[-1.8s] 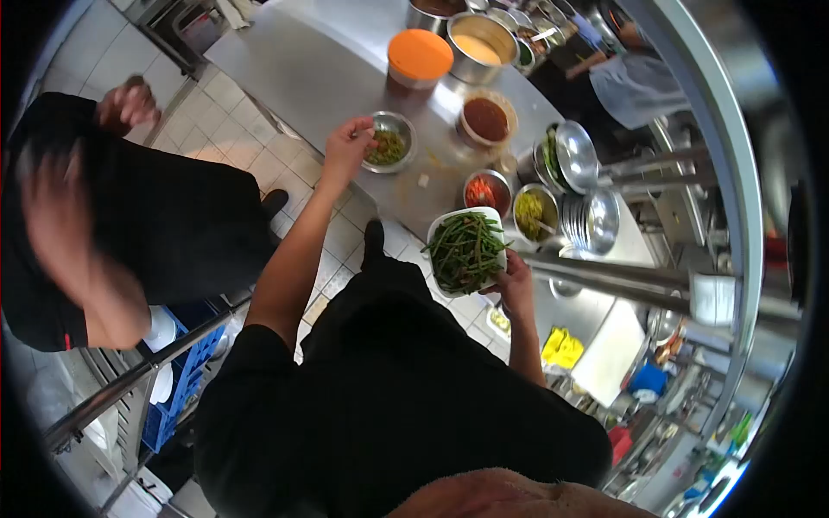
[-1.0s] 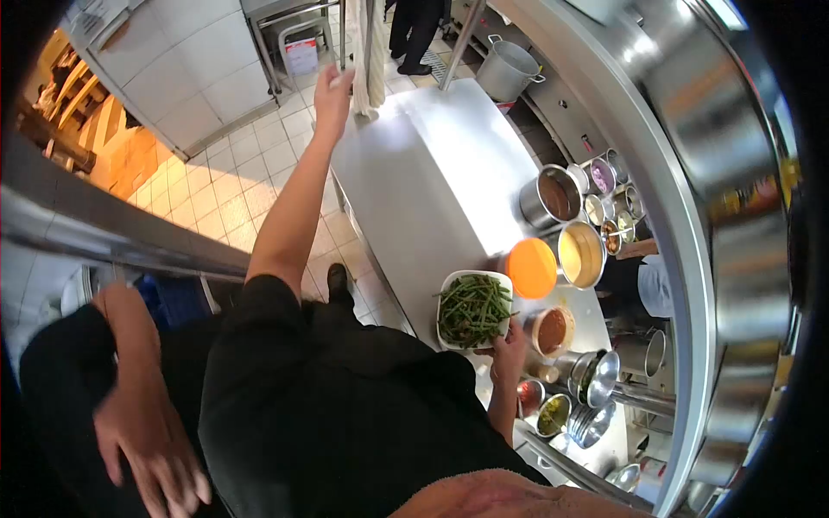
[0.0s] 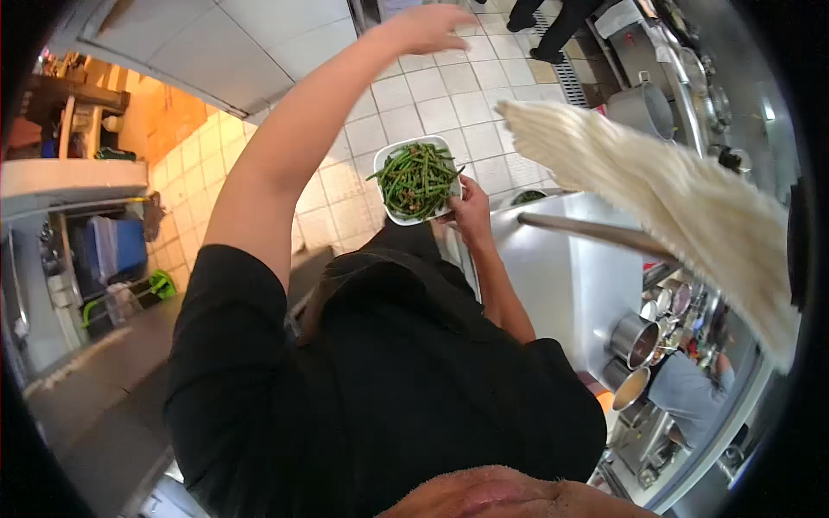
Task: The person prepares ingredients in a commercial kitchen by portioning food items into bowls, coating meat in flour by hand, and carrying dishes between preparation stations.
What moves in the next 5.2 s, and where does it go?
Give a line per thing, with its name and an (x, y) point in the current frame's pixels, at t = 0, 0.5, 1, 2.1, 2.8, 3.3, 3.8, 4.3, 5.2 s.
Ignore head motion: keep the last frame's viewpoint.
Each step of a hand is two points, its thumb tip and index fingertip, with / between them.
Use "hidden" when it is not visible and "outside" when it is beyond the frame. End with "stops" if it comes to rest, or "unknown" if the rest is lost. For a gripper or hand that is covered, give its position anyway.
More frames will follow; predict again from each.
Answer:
white plate of green beans: (417, 180) (403, 2) outside outside outside outside outside hidden hidden
flour-dusted steel bowl: hidden outside outside outside outside outside (451, 114) (365, 265) (368, 374)
left hand: (470, 44)/(474, 21) (277, 216)/(273, 219) (266, 15)/(265, 16) outside outside outside outside (462, 125)/(489, 134) (486, 319)/(501, 315)
right hand: (450, 201)/(451, 177) (441, 46)/(449, 37) outside outside outside outside (426, 112)/(427, 114) (346, 252)/(350, 247) (357, 362)/(361, 359)

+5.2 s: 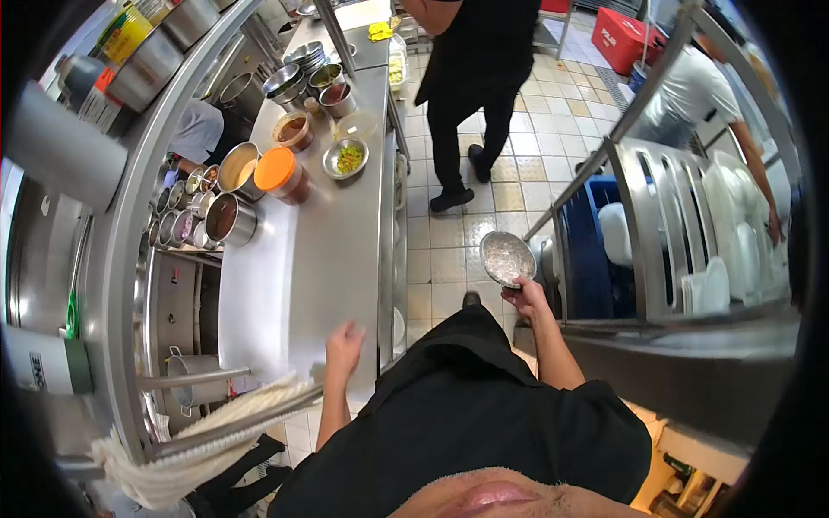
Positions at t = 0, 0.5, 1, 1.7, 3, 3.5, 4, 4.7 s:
flour-dusted steel bowl: (508, 259) (494, 155) (505, 104) (469, 41) outside outside outside outside
left hand: (365, 332)/(351, 322) outside outside outside outside outside outside outside
right hand: (514, 279)/(511, 277) (503, 161)/(500, 163) (508, 105)/(507, 110) (478, 38)/(476, 41) outside outside outside outside

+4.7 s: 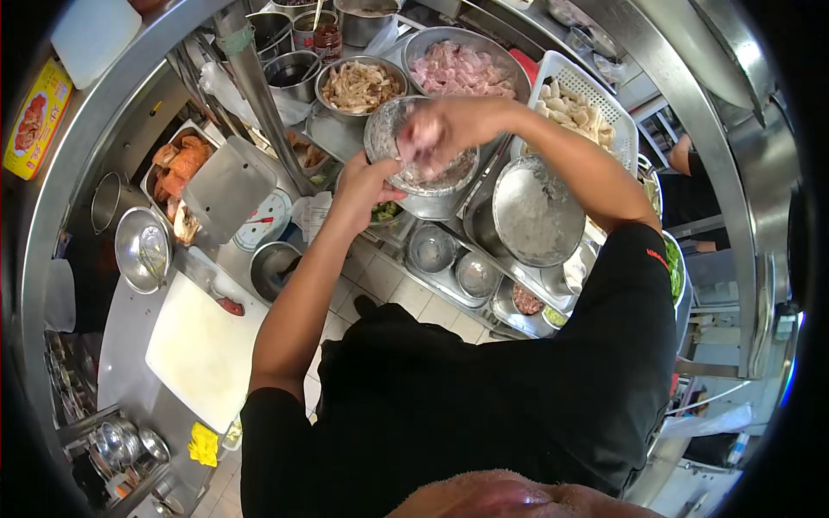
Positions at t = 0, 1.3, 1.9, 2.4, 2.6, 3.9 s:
flour-dusted steel bowl: (420, 145) (425, 155) (365, 178) (220, 210) (214, 203) (211, 208)
portion of raw meat pieces: (422, 140) (429, 162) (365, 181) (221, 216) (215, 207) (213, 213)
left hand: (398, 163)/(398, 155) (409, 173)/(402, 164) (339, 206)/(331, 186) (214, 238)/(213, 231) (209, 231)/(213, 229) (207, 234)/(210, 231)
right hand: (438, 163)/(418, 147) (451, 124)/(430, 106) (441, 65)/(440, 57) (433, 77)/(430, 72) (445, 73)/(446, 67) (464, 43)/(473, 39)

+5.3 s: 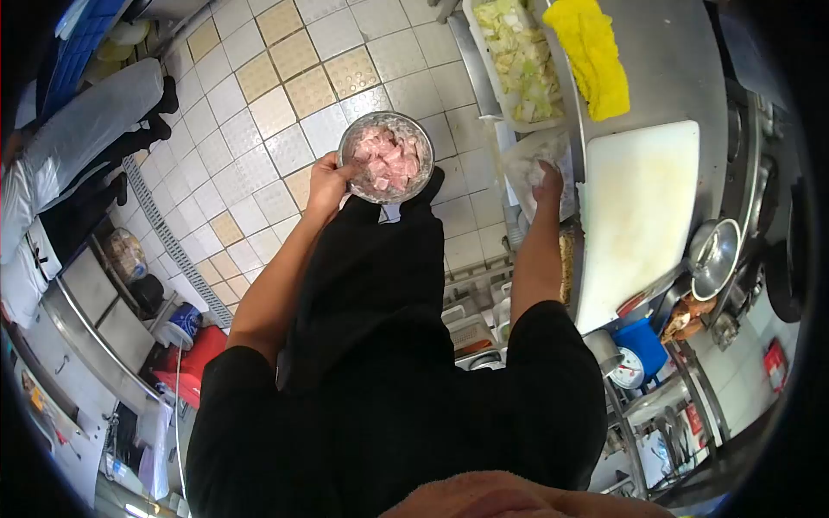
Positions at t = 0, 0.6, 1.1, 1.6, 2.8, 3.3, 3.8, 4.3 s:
flour-dusted steel bowl: (386, 157) (354, 91) outside outside hidden hidden hidden hidden
portion of raw meat pieces: (387, 158) (354, 93) (241, 7) outside hidden hidden hidden hidden
left hand: (359, 165)/(353, 168) (322, 103)/(318, 108) (250, 38)/(227, 51) outside unknown
right hand: (539, 164)/(543, 155) (523, 151)/(515, 138) outside unknown

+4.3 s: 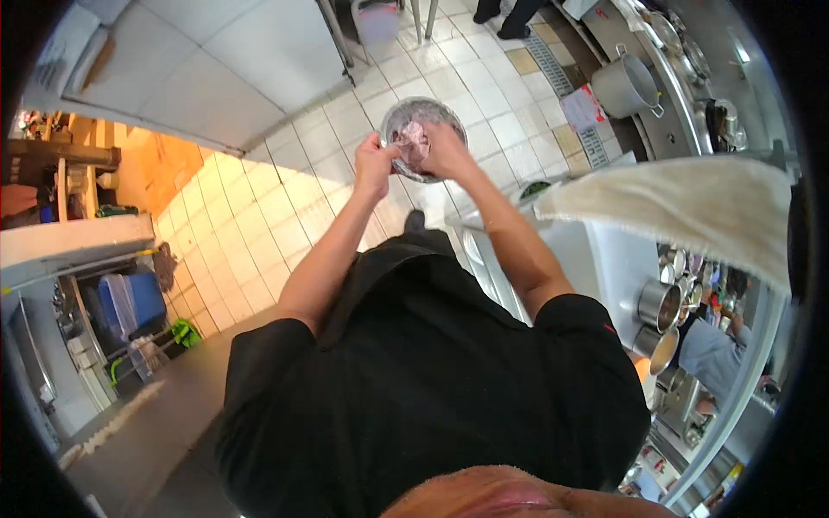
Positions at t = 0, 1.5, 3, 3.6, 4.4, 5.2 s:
flour-dusted steel bowl: (422, 139) outside hidden hidden hidden hidden
portion of raw meat pieces: (414, 142) outside hidden hidden hidden hidden
left hand: (398, 149)/(396, 141) outside (544, 417)/(538, 417) (553, 463)/(553, 460) (497, 471)/(496, 468) (494, 500)/(495, 497)
right hand: (414, 158)/(418, 125) (424, 123)/(434, 127) (401, 434)/(402, 431) (429, 486)/(428, 481) (381, 514)/(382, 513) outside

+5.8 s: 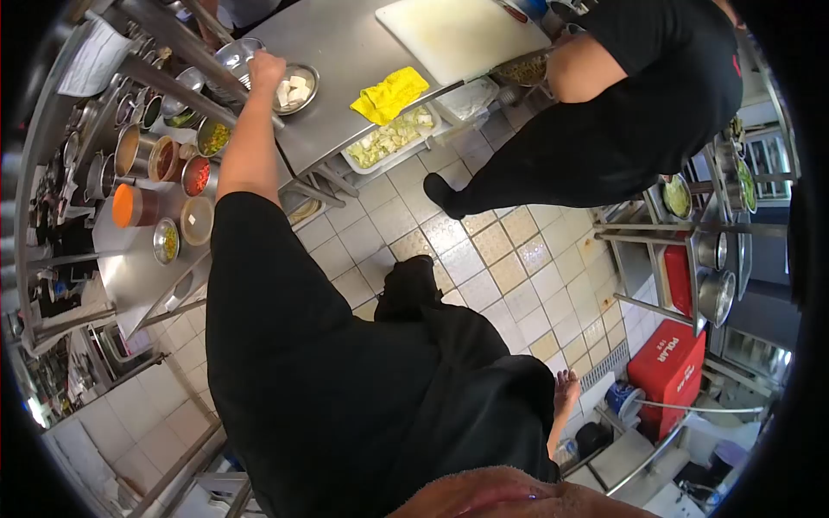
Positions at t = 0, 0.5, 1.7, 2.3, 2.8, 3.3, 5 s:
small steel bowl of tofu cubes: (293, 89) (294, 87) (304, 100) (229, 221) (136, 361) (120, 382) (74, 343)
left hand: (285, 60)/(273, 58) (300, 110)/(299, 109) (311, 120)/(311, 120) (252, 245)/(251, 245) (152, 365)/(152, 364) (129, 385)/(130, 383) (86, 337)/(83, 334)
right hand: (575, 372)/(571, 369) (573, 346)/(571, 342) (548, 353)/(547, 349) (507, 292)/(506, 286) (360, 267)/(364, 265) (274, 282)/(276, 276) (171, 380)/(171, 378)

